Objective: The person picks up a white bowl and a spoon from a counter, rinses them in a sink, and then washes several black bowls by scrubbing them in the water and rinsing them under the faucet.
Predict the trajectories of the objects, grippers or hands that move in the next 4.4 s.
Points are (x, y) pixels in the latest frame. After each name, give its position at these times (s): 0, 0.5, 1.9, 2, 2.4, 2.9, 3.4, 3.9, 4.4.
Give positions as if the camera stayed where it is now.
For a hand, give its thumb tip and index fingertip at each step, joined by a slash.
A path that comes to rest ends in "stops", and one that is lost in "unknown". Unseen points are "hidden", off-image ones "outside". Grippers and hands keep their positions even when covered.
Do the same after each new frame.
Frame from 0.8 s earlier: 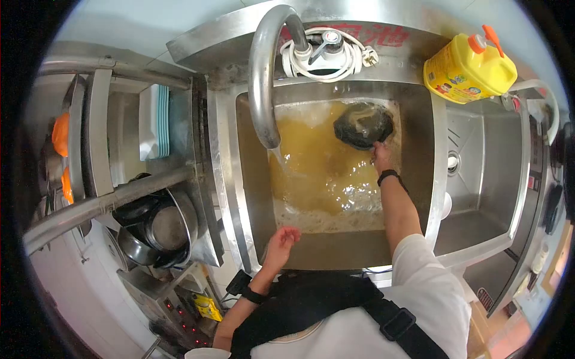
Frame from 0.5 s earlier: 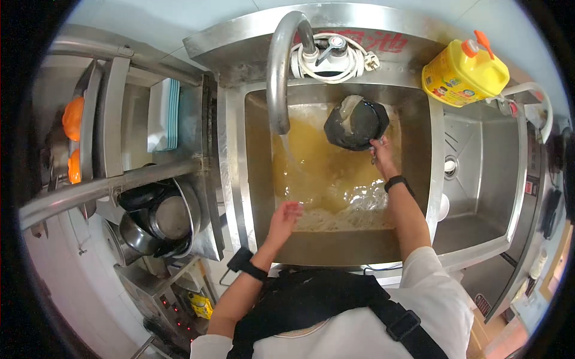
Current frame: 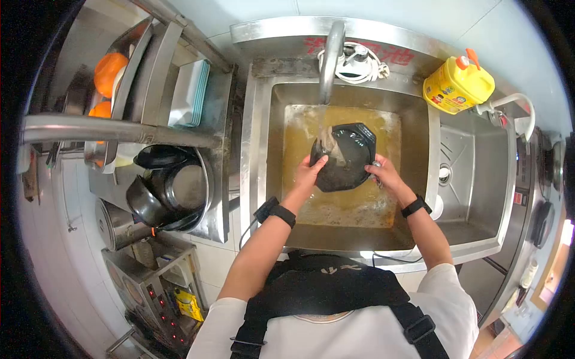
black octagonal bowl: (343, 157) (321, 147) (336, 142) (320, 141) (329, 146) (317, 135) (306, 135) (340, 135) (320, 149)
gray scouring pad: (376, 171) hidden (322, 137) (322, 158) (305, 152) (305, 131) (304, 139) (377, 122) (375, 156)
beige dishcloth: (329, 144) (306, 132) (407, 84) stops
left hand: (326, 158)/(325, 155) (308, 151)/(305, 147) (319, 142)/(317, 135) (302, 144)/(300, 137) (298, 148)/(299, 139) (316, 161)/(323, 161) (322, 161)/(326, 164) (329, 154)/(337, 153) (305, 159)/(299, 149)
right hand: (368, 166)/(367, 160) (329, 149)/(339, 129) (322, 153)/(318, 137) (329, 164)/(324, 157) (310, 163)/(310, 155) (309, 158)/(297, 141) (299, 173)/(291, 153) (379, 101)/(379, 100) (355, 74)/(350, 59)

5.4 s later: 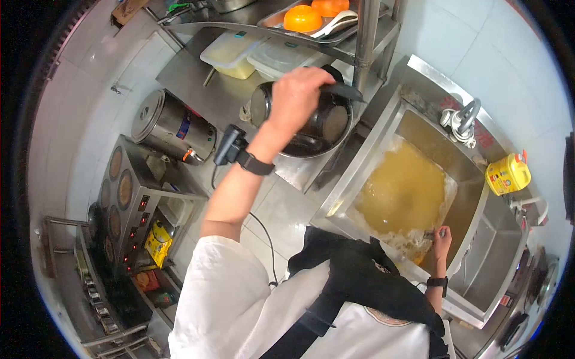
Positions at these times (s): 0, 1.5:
gray scouring pad: (429, 235) (415, 229)
left hand: (315, 89)/(327, 82) (397, 207)/(406, 196)
right hand: (436, 230)/(438, 233) (418, 217)/(416, 214)

